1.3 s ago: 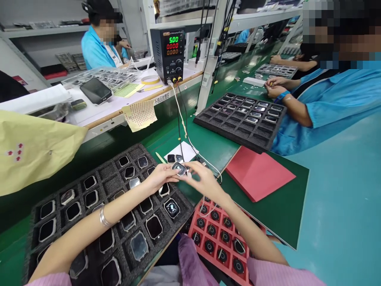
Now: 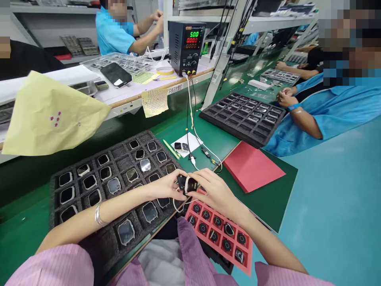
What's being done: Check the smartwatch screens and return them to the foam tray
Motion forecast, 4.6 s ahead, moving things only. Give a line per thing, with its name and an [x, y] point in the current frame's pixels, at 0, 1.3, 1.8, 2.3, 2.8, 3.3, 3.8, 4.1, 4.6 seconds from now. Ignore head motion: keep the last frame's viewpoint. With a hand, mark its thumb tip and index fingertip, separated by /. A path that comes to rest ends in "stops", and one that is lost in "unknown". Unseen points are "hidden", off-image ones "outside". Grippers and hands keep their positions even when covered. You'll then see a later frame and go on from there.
smartwatch with silver case: [187, 184] [175, 185] [175, 187] [176, 194] [175, 198] [175, 194] [174, 192] [176, 200] [175, 196]
white charging cable: [177, 207] [166, 206] [163, 211] [161, 214] [160, 216] [161, 213] [160, 215] stops
left hand: [189, 199]/[189, 179] [177, 191]/[178, 188] [179, 190]/[176, 186] [180, 198]/[174, 193] [180, 203]/[176, 197] [179, 200]/[173, 194] [180, 198]/[172, 192] [179, 207]/[174, 197] [179, 202]/[174, 194]
right hand: [188, 192]/[185, 177] [175, 191]/[169, 181] [174, 195]/[170, 177] [178, 206]/[173, 184] [183, 197]/[173, 188] [176, 205]/[171, 185] [176, 202]/[171, 183] [184, 200]/[172, 189] [179, 212]/[172, 183]

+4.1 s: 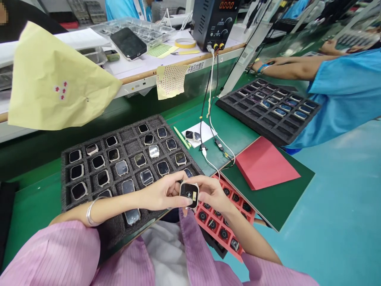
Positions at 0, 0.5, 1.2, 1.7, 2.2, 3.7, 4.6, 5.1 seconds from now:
smartwatch with silver case: [189, 195] [189, 190] [184, 179] [191, 187] [191, 189] [192, 184] [196, 152] hidden
white charging cable: [170, 206] [168, 207] [166, 207] hidden hidden [175, 205] [184, 192] [201, 172]
left hand: [194, 203]/[187, 191] [193, 197]/[187, 187] [190, 178]/[187, 176] [196, 201]/[189, 182] [195, 204]/[189, 184] [194, 196]/[191, 180] [193, 160]/[190, 162] [160, 153]/[156, 141]
right hand: [199, 196]/[186, 183] [192, 207]/[186, 175] [186, 183]/[178, 170] [191, 198]/[186, 172] [201, 187]/[187, 173] [191, 200]/[186, 171] [198, 140]/[200, 132] [199, 138]/[196, 138]

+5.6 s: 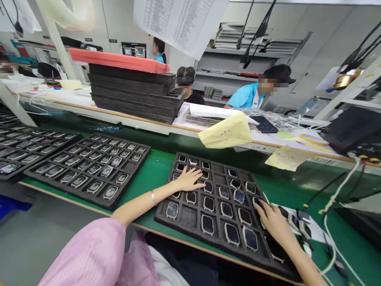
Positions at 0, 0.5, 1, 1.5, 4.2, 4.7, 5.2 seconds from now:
smartwatch with silver case: [172, 211] [172, 211] [171, 208] [181, 197] [186, 205] stops
smartwatch with silver case: [208, 225] [208, 225] [200, 217] [205, 205] hidden hidden [205, 206]
left hand: [205, 187]/[204, 175] [172, 202]/[167, 201] [171, 205]/[173, 200] [184, 185]/[184, 187] [190, 209]/[193, 197] [190, 210]/[193, 197] [192, 204]/[192, 194]
right hand: [260, 205]/[260, 201] [219, 226]/[215, 219] [200, 214]/[198, 210] [201, 200]/[200, 202] unknown

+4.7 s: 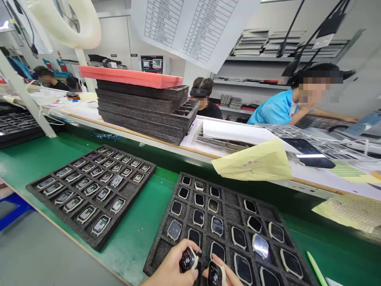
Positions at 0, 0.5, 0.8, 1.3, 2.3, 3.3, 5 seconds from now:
smartwatch with silver case: hidden [216, 278] [215, 280] [214, 283] outside outside outside
left hand: [192, 276]/[199, 252] [195, 270]/[197, 249] [196, 272]/[194, 243] [191, 269]/[194, 250] [194, 279]/[194, 252] stops

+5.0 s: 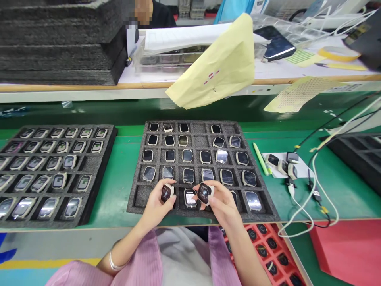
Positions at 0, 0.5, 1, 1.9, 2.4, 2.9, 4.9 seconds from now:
smartwatch with silver case: [167, 192] [167, 192] [169, 193] [173, 194] [174, 196] [169, 203] [173, 196]
smartwatch with silver case: [205, 193] [206, 195] [207, 194] [203, 195] [203, 200] [208, 203] [202, 201]
right hand: [208, 196]/[205, 183] [208, 199]/[205, 185] [209, 198]/[207, 185] [207, 197]/[200, 177] [206, 198]/[201, 178] [211, 213]/[205, 192] [207, 201]/[199, 184]

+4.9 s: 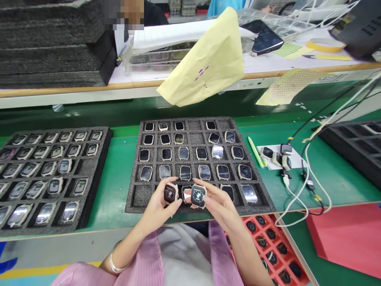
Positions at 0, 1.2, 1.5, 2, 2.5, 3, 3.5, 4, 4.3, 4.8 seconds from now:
smartwatch with silver case: [198, 196] [195, 196] [196, 199] [200, 202] [200, 204] [200, 201] [200, 200] [199, 198] [200, 200] [197, 199]
left hand: [179, 198]/[176, 180] [180, 200]/[178, 185] [179, 201]/[178, 189] [180, 205]/[181, 191] [178, 202]/[179, 189] [178, 200]/[178, 188] [179, 200]/[177, 184] [172, 197]/[176, 180] [173, 198]/[177, 182] [179, 203]/[178, 187]
right hand: [203, 196]/[195, 180] [202, 197]/[198, 175] [201, 203]/[196, 190] [204, 204]/[195, 187] [202, 206]/[194, 189] [202, 203]/[194, 187] [203, 200]/[195, 183] [203, 197]/[198, 175] [202, 199]/[198, 175] [202, 201]/[197, 179]

